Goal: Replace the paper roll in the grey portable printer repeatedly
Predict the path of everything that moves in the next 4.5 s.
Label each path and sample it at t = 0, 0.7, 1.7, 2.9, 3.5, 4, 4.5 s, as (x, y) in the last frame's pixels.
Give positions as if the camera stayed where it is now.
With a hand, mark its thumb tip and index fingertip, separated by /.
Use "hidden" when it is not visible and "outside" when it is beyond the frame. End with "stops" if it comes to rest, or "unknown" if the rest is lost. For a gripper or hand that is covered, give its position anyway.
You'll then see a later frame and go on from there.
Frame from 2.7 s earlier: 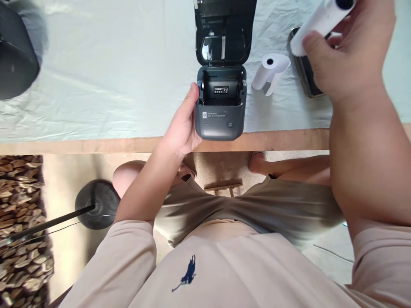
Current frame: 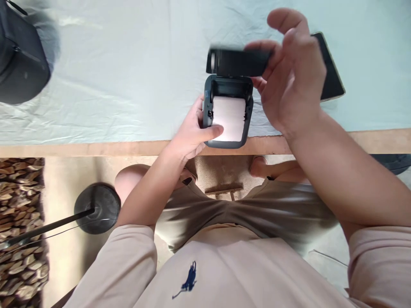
grey portable printer: (228, 110) (223, 109) (228, 112) (220, 106) (220, 105) (222, 105) (224, 107)
white paper roll with narrow core: (228, 113) (224, 130) (227, 129) hidden (258, 103) (261, 100) (261, 100)
white paper roll with wide core: (303, 56) (303, 56) (303, 56) (303, 56) (303, 56) (279, 66) (276, 45)
left hand: (227, 125)/(218, 99) (202, 89)/(223, 96) (202, 90)/(228, 97) (193, 86)/(224, 91) (192, 86)/(226, 87) (193, 84)/(225, 87) (196, 85)/(224, 85)

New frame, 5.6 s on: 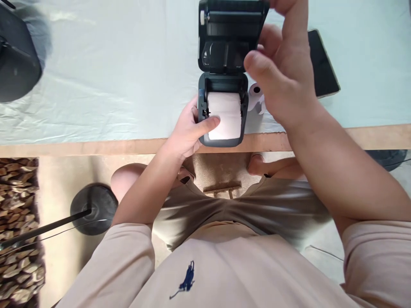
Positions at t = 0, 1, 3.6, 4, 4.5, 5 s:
grey portable printer: (222, 108) (220, 110) (221, 104) (222, 101) (216, 103) (211, 109)
white paper roll with narrow core: (256, 98) (256, 98) (256, 98) (256, 98) (256, 98) (259, 77)
white paper roll with wide core: (224, 110) (220, 133) (279, 64) stops
left hand: (224, 114)/(219, 100) (207, 92)/(221, 93) (196, 80)/(230, 80) (196, 80)/(236, 76) (190, 78)/(225, 79) (182, 89)/(207, 94)
right hand: (223, 82)/(212, 58) (222, 110)/(211, 88) (301, 81)/(290, 58) (287, 112)/(281, 97) (275, 117)/(274, 105) (249, 100)/(253, 80)

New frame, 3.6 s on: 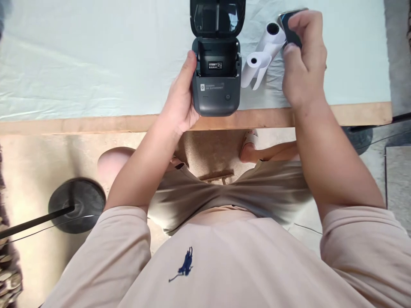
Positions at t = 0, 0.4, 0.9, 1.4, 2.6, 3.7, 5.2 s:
grey portable printer: (216, 75) (217, 72) (211, 74) (206, 80) (206, 74) (210, 70) (212, 72)
white paper roll with narrow core: (253, 69) (253, 69) (253, 69) (251, 63) (221, 44) (213, 75) (218, 95)
left hand: (191, 46)/(226, 46) (190, 46)/(232, 41) (185, 42)/(221, 46) (175, 53)/(201, 66) (188, 52)/(203, 63) (214, 87)/(207, 66) (217, 93)/(208, 66)
right hand: (291, 57)/(282, 31) (278, 85)/(273, 73) (267, 95)/(267, 81) (244, 74)/(247, 52) (222, 69)/(216, 26) (226, 44)/(220, 10) (220, 76)/(221, 39)

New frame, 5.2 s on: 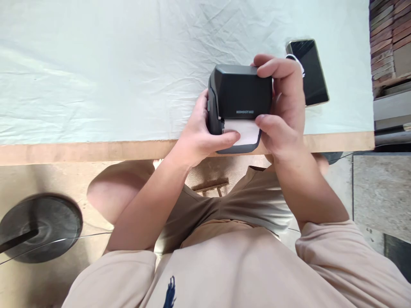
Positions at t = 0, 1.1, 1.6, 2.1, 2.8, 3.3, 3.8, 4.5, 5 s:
white paper roll with narrow core: (241, 131) (233, 136) (243, 112) (344, 82) (293, 115) stops
white paper roll with wide core: (295, 62) (295, 62) (295, 62) (295, 62) (295, 62) (281, 60) (267, 76) (237, 111) (240, 135)
left hand: (243, 131)/(228, 95) (206, 71)/(227, 96) (232, 92)/(239, 99) (228, 88)/(231, 96) (220, 92)/(233, 93) (221, 92)/(227, 88) (220, 92)/(230, 92) (239, 112)/(226, 95) (240, 124)/(224, 93)
right hand: (257, 123)/(254, 78) (244, 134)/(270, 63) (242, 104)/(241, 96) (336, 100)/(354, 55) (306, 93)/(322, 65) (273, 79)/(274, 47) unknown

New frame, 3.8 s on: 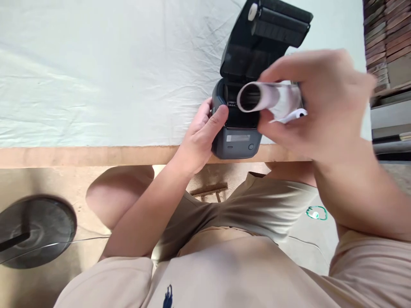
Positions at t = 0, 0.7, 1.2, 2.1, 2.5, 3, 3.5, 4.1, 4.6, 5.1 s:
white paper roll with narrow core: (297, 115) (297, 115) (297, 115) (297, 115) (297, 115) (297, 115) (297, 115) (297, 115) (299, 122) (278, 107)
white paper roll with wide core: (270, 87) (241, 121) (244, 144) (238, 148) (242, 119) (243, 123) (363, 72) (289, 93) (295, 97) (295, 97)
left hand: (225, 101)/(234, 101) (243, 122)/(230, 104) (243, 133)/(228, 102) (205, 93)/(229, 103) (226, 96)/(235, 106) (229, 106)/(237, 107) (220, 99)/(234, 106) (220, 99)/(236, 107) (222, 98)/(237, 108) (225, 102)/(236, 102)

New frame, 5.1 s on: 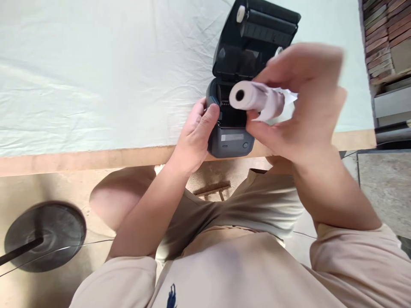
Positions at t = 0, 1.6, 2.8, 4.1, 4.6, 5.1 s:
grey portable printer: (231, 117) (234, 118) (239, 121) stops
white paper roll with narrow core: (257, 98) (238, 143) (240, 121) (297, 122) (297, 122) hidden
white paper roll with wide core: (277, 55) (277, 55) (277, 55) (286, 87) (340, 55) (252, 100)
left hand: (217, 99)/(228, 99) (208, 89)/(220, 108) (231, 110)/(231, 103) (233, 106)/(231, 104) (229, 109)/(231, 102) (231, 108)/(231, 101)
right hand: (245, 117)/(242, 72) (249, 123)/(243, 84) (249, 117)/(236, 105) (281, 90)/(292, 77) (346, 62)/(355, 33) (246, 104)/(228, 87)

